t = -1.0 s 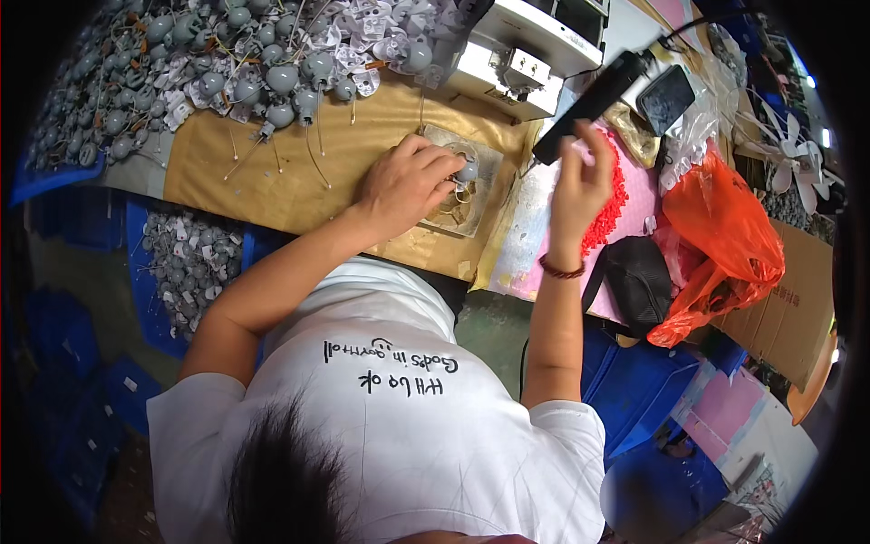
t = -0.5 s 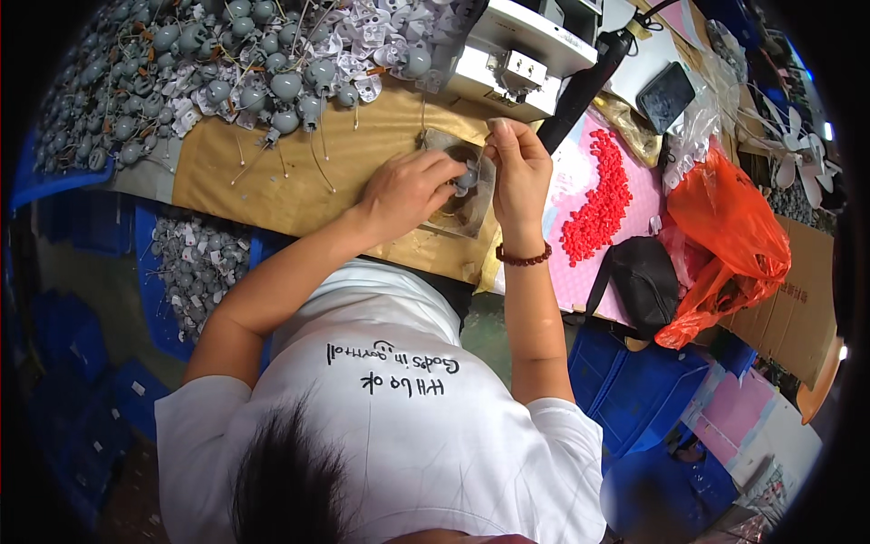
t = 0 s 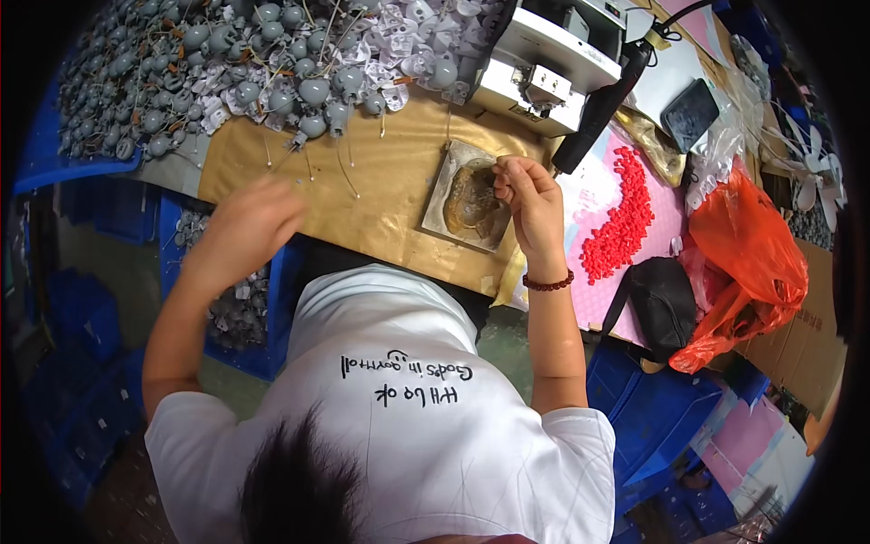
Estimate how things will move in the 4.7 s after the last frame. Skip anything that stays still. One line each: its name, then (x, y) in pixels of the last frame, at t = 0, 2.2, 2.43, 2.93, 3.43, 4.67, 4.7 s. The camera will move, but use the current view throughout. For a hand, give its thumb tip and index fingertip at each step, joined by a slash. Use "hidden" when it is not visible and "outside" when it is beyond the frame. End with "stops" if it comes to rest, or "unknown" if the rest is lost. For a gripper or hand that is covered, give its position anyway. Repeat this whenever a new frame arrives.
gray plastic toy body with cord: hidden (441, 98) (453, 136) (445, 200) (452, 201) (525, 177) (524, 177)
left hand: (289, 224)/(292, 215) (442, 119)/(458, 62) (413, 172)/(449, 105) (455, 218)/(463, 182) (456, 214)/(464, 182) (450, 208)/(478, 192) (450, 208)/(477, 192)
right hand: (512, 165)/(498, 162) (505, 172)/(524, 137) (478, 181)/(478, 136) (490, 212)/(484, 195) (492, 214)/(476, 189) (520, 192)/(531, 167) (519, 187)/(531, 164)

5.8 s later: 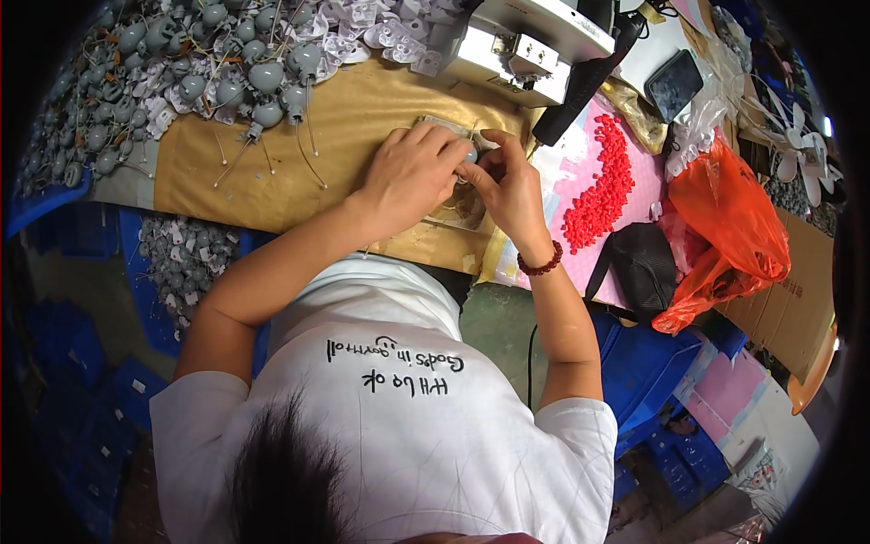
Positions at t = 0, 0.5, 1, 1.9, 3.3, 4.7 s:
black electric screwdriver: (582, 84) (599, 85) (660, 31) (619, 164) (587, 78) (587, 78)
left hand: (450, 177)/(461, 157) (450, 176)/(460, 153) (453, 177)/(461, 151) (451, 176)/(461, 151) (449, 183)/(460, 162) (393, 90)/(411, 73)
right hand: (461, 169)/(482, 143) (580, 75)/(594, 70) (589, 8)/outside (506, 149)/(563, 99) (489, 144)/(493, 124) (599, 179)/(597, 169)

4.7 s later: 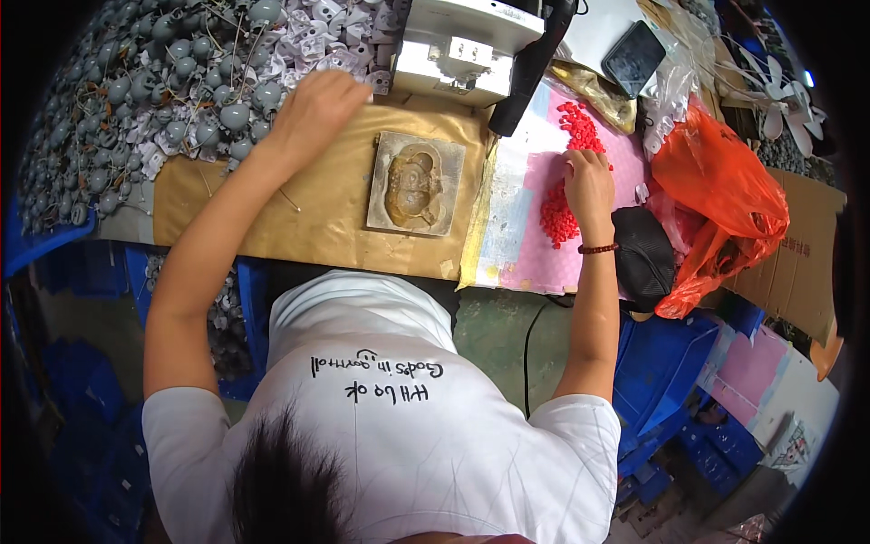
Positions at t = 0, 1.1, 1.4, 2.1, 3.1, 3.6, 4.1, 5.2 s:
gray plastic toy body with cord: hidden hidden hidden hidden (365, 198) (370, 210) (388, 215) (477, 151)
left hand: (349, 112)/(362, 94) (396, 190)/(398, 160) (246, 87)/(237, 79) (233, 87)/(224, 91) (395, 214)/(378, 168) (390, 222)/(383, 200) (392, 225)/(392, 197) (392, 207)/(416, 179)
right hand: (571, 166)/(568, 156) (427, 185)/(423, 174) (424, 192)/(419, 180) (442, 184)/(446, 156) (406, 215)/(390, 172) (442, 196)/(432, 181) (435, 203)/(421, 177) (468, 161)/(481, 136)

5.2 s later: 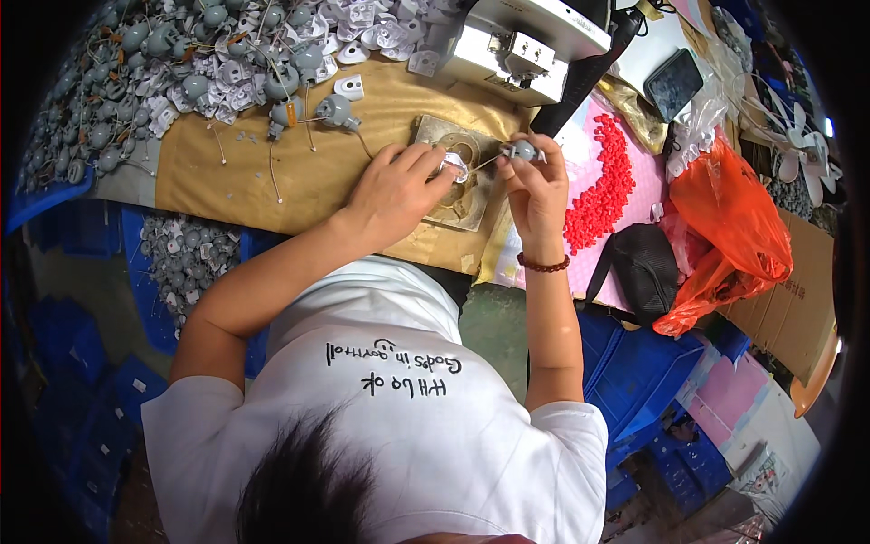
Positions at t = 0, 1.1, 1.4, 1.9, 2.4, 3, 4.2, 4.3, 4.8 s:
black electric screwdriver: (582, 79) (582, 79) (645, 106) (630, 15) (609, 134) (597, 207) (580, 80) stops
gray plastic toy body with cord: (521, 152) (467, 159) (464, 158) (463, 160) (462, 161) (462, 161) (463, 166) (461, 159) hidden
left hand: (423, 195)/(454, 170) (448, 175)/(459, 155) (448, 174)/(460, 152) (449, 177)/(456, 156) (450, 177)/(459, 152) (449, 180)/(454, 159) (446, 183)/(459, 159) (442, 181)/(454, 156) (293, 175)/(302, 147)
right hand: (511, 161)/(527, 138) (594, 89)/(617, 84) (620, 81)/(654, 92) (576, 3)/outside (520, 120)/(572, 68) (489, 178)/(541, 153) (498, 127)/(499, 122) (501, 107)/(493, 104) (538, 153)/(536, 145)

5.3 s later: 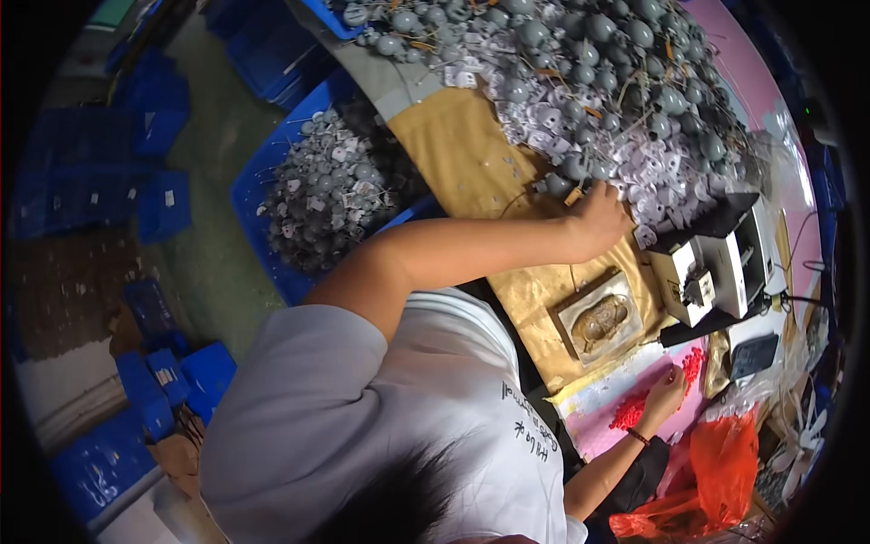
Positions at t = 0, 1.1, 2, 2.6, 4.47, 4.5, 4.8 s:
gray plastic toy body with cord: (555, 185) (555, 185) (563, 228) (553, 312) (604, 328) (603, 326) (604, 313)
left hand: (597, 232)/(609, 218) (616, 332)/(620, 329) (597, 248)/(608, 233) (581, 342)/(580, 333) (585, 318)/(602, 317) stops
right hand: (672, 376)/(675, 371) (670, 384)/(674, 375) (599, 327)/(618, 315) (615, 345)/(619, 340) (616, 340)/(630, 325) (609, 336)/(624, 322) (611, 325)/(628, 311)

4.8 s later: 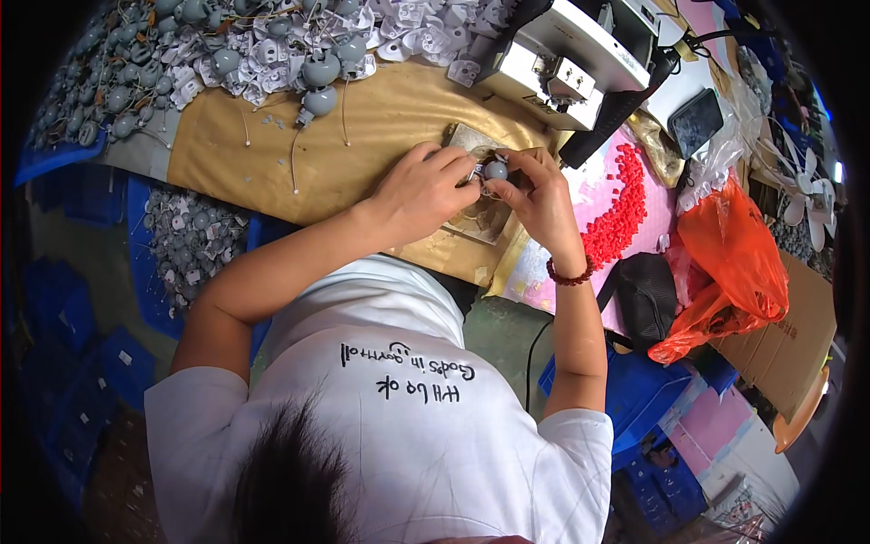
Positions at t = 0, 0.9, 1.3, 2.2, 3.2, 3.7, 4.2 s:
black electric screwdriver: (612, 113) (713, 179) (668, 64) (626, 231) (643, 125) (621, 114) (621, 114)
gray plastic toy body with cord: (493, 171) (487, 180) (490, 179) (492, 175) (494, 174) (311, 188) hidden
left hand: (454, 201)/(470, 187) (473, 190)/(486, 166) (478, 189)/(488, 168) (474, 189)/(491, 167) (474, 194)/(488, 173) (307, 207)/(290, 180) (193, 185)/(187, 174)
right hand: (491, 187)/(501, 159) (677, 119)/(721, 121) (610, 41)/(644, 26) (528, 183)/(615, 155) (547, 161)/(570, 143) (500, 143)/(483, 140) (600, 174)/(603, 163)

